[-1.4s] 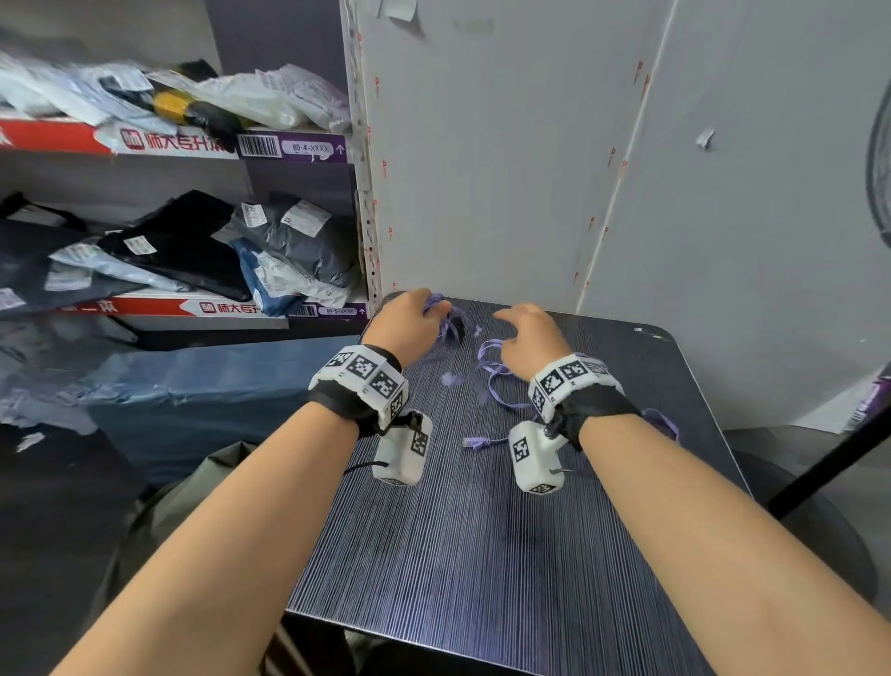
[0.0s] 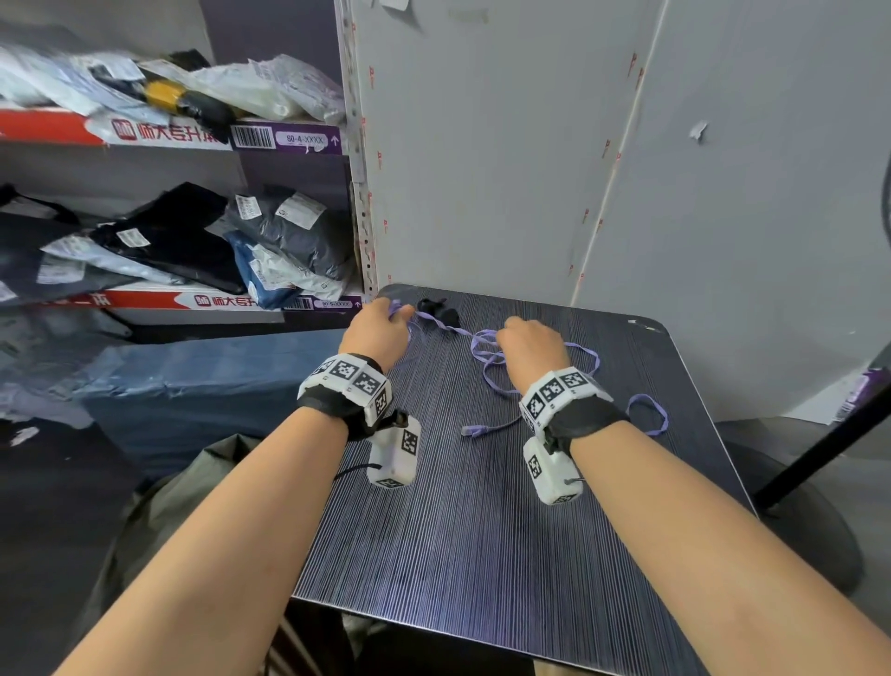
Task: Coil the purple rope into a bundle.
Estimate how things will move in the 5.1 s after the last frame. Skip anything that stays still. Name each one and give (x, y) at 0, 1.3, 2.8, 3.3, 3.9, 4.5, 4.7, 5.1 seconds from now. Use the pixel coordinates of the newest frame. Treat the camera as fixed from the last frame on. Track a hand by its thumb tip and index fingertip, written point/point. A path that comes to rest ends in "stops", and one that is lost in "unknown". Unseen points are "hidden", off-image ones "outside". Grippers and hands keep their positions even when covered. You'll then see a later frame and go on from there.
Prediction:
purple rope: (486, 348) (487, 349) outside outside (463, 72) (417, 307) (414, 305) (422, 296)
left hand: (401, 306)/(398, 313) (353, 312)/(349, 333) outside outside outside/(325, 38) (403, 284)/(386, 317) (378, 289)/(368, 314) (396, 304)/(380, 325)
right hand: (518, 347)/(508, 341) (505, 377)/(517, 381) outside outside (515, 152)/(492, 174) (416, 312)/(411, 302) (431, 330)/(422, 335) (462, 309)/(446, 316)

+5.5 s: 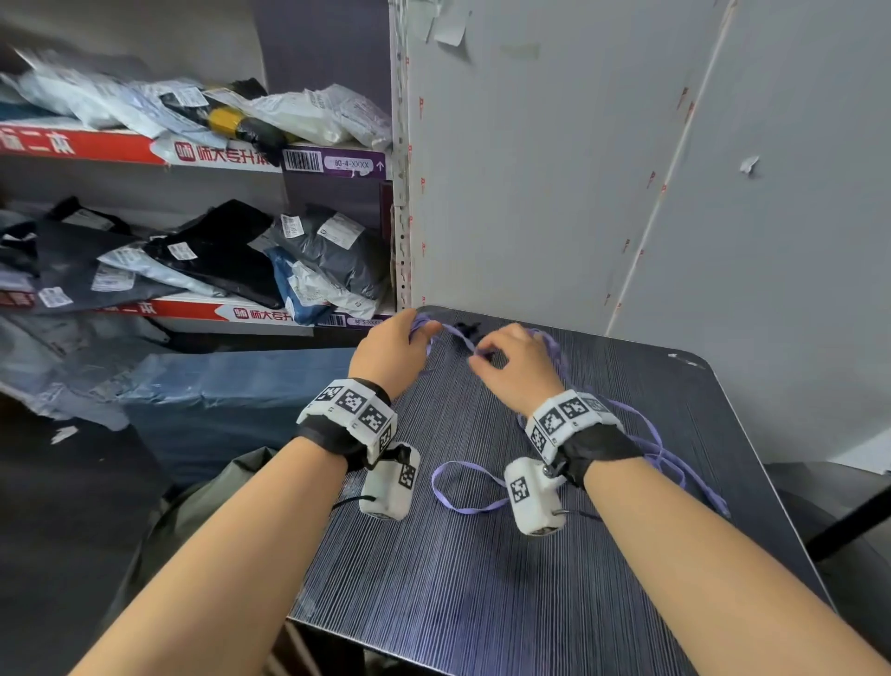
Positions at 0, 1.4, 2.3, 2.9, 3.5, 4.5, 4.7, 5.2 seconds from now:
purple rope: (459, 336) (453, 346) (485, 345) (477, 331) (487, 347) (480, 353) (486, 356) (497, 374)
left hand: (432, 319)/(425, 331) (450, 304)/(441, 338) (482, 328)/(494, 337) (483, 321)/(491, 326) (482, 320)/(480, 344) (479, 315)/(476, 343) (485, 322)/(478, 352) (479, 325)/(461, 349)
right hand: (474, 356)/(477, 358) (461, 351)/(457, 329) (488, 319)/(483, 344) (485, 313)/(476, 337) (481, 349)/(483, 381) (495, 318)/(500, 341) (504, 315)/(506, 339) (505, 340)/(504, 363)

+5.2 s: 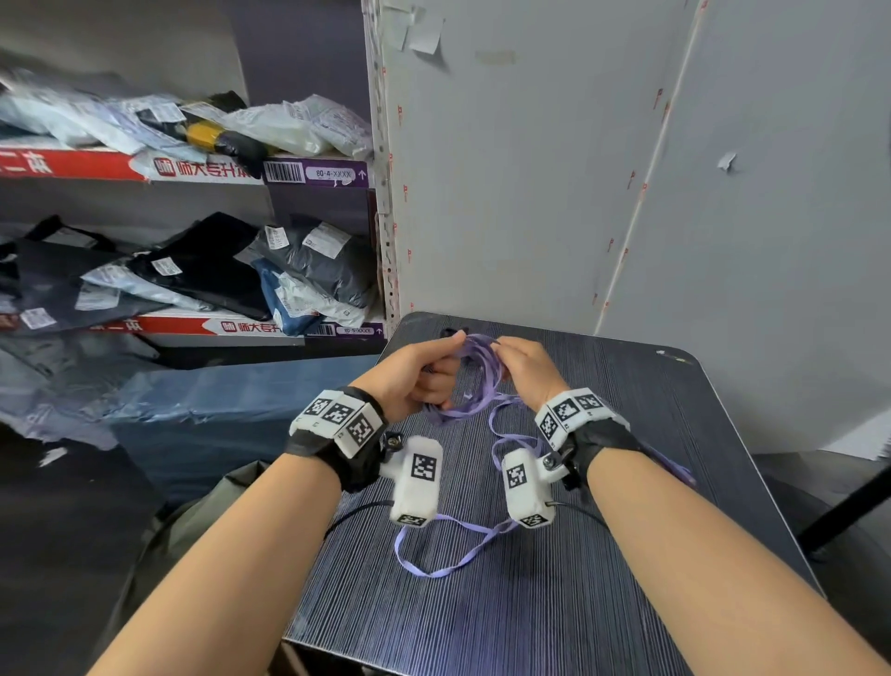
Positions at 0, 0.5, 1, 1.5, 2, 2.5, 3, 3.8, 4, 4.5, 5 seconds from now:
purple rope: (483, 381) (453, 349) (431, 353) (472, 381) (474, 382) (493, 435) (506, 435) (483, 415) (474, 397) (501, 412) (499, 400)
left hand: (462, 333)/(444, 358) (428, 313)/(422, 327) (413, 312)/(414, 319) (457, 337)/(445, 340) (466, 379)/(457, 381) (457, 391)/(441, 384) (463, 397)/(447, 402) (461, 365)/(429, 375) (460, 370)/(429, 381) (447, 364)/(414, 378) (439, 362)/(408, 377)
right hand: (490, 346)/(490, 369) (476, 407)/(458, 399) (477, 388)/(465, 370) (480, 401)/(470, 368) (490, 382)/(481, 372) (511, 394)/(509, 397) (530, 386)/(538, 391) (495, 379)/(487, 385) (485, 391)/(504, 412) (496, 384)/(512, 402) (512, 377)/(510, 378)

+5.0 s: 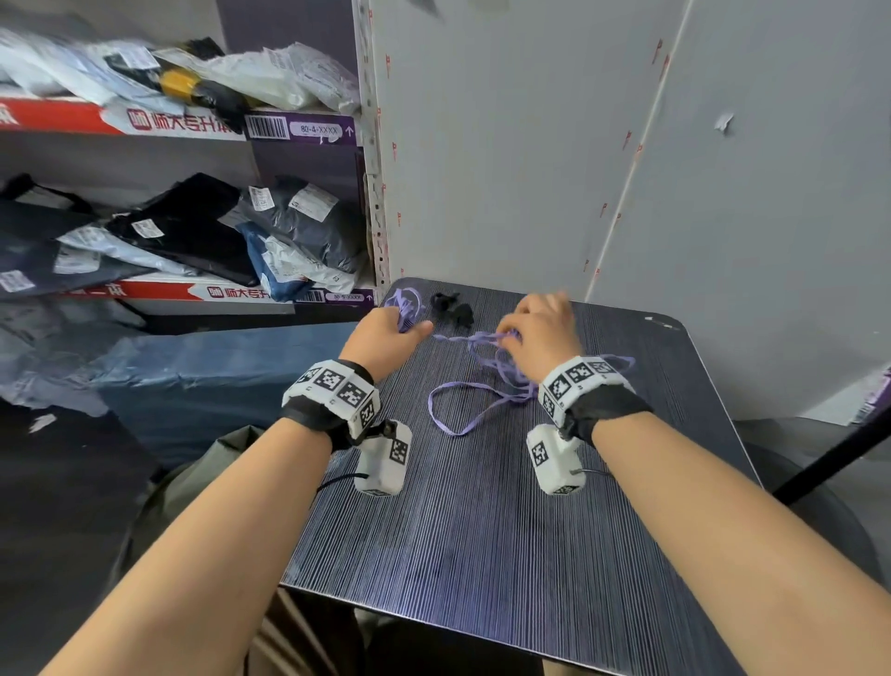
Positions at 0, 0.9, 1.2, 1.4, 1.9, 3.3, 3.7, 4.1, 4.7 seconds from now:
purple rope: (487, 360) (496, 373) (493, 367) (495, 355) (463, 237) (503, 235) (483, 309) (472, 339) (450, 336)
left hand: (428, 322)/(397, 336) (433, 318)/(404, 338) (422, 309)/(399, 334) (416, 293)/(393, 319) (399, 212)/(367, 242) (403, 75)/(372, 123) (432, 217)/(405, 246) (458, 308)/(435, 335) (458, 360)/(454, 364)
right hand: (501, 338)/(499, 339) (527, 326)/(509, 338) (517, 324)/(492, 333) (497, 312)/(488, 318) (498, 251)/(488, 228) (503, 184)/(507, 183) (494, 291)/(516, 274) (474, 344)/(465, 328) (456, 360)/(448, 358)

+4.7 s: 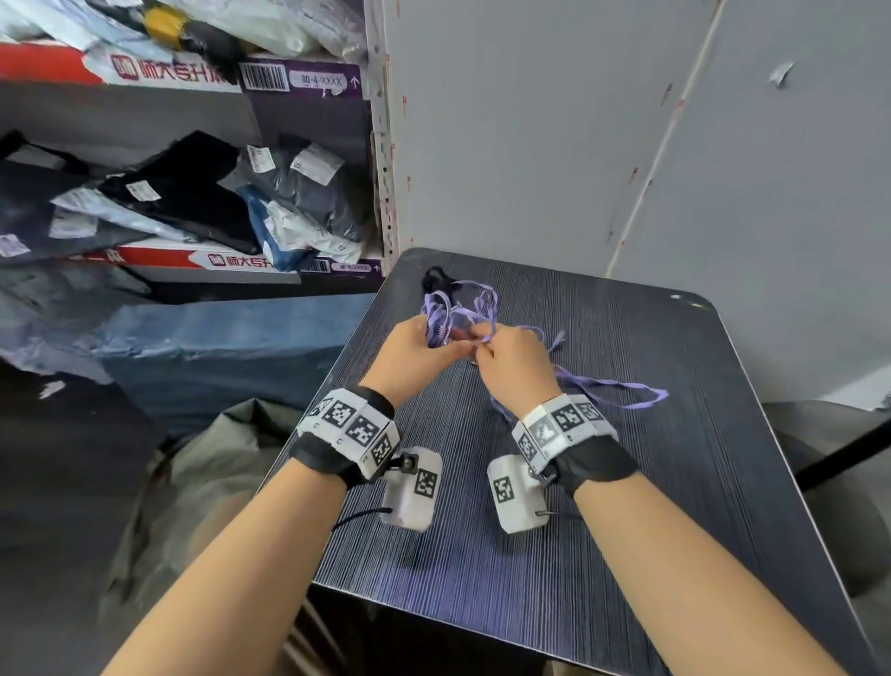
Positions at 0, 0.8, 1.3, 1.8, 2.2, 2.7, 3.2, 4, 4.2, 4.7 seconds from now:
purple rope: (464, 315) (482, 327) (480, 325) (455, 301) (454, 300) (457, 297) (456, 293) (454, 308) (454, 309) (472, 318)
left hand: (471, 342)/(467, 347) (412, 295)/(412, 323) (478, 336)/(444, 358) (396, 261)/(404, 280) (400, 250)/(407, 270) (361, 243)/(371, 259) (410, 236)/(424, 255) (449, 299)/(434, 296) (445, 322)/(432, 328) (484, 291)/(467, 306)
right hand: (469, 341)/(460, 338) (499, 339)/(506, 358) (513, 269)/(506, 277) (480, 335)/(484, 329) (478, 343)/(466, 321) (503, 324)/(505, 331) (491, 347)/(476, 343) (463, 352)/(510, 372) (472, 349)/(502, 383) (495, 326)/(489, 320)

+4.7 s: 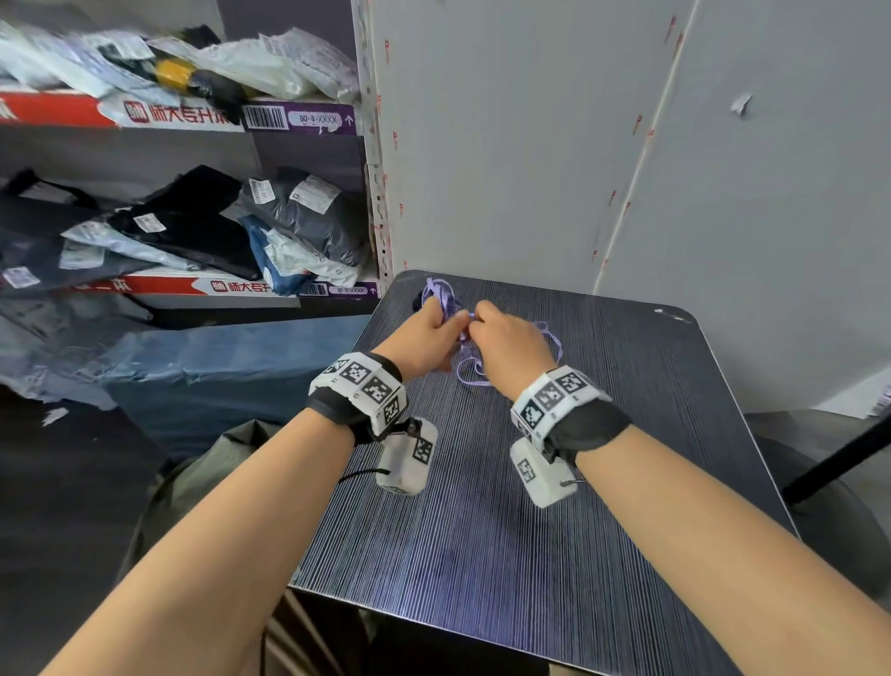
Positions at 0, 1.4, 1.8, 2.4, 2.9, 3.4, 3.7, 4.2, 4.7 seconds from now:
purple rope: (459, 334) (500, 72) (517, 96) (502, 89) (523, 115) (497, 157) (514, 245) (471, 408) (467, 412)
left hand: (470, 309)/(455, 324) outside outside outside outside outside outside/(415, 40) (472, 211)/(458, 231) (432, 267)/(424, 285)
right hand: (482, 342)/(477, 337) (528, 0)/(511, 12) outside outside outside outside (555, 12)/(491, 38) (470, 301)/(462, 256) (442, 316)/(441, 314)

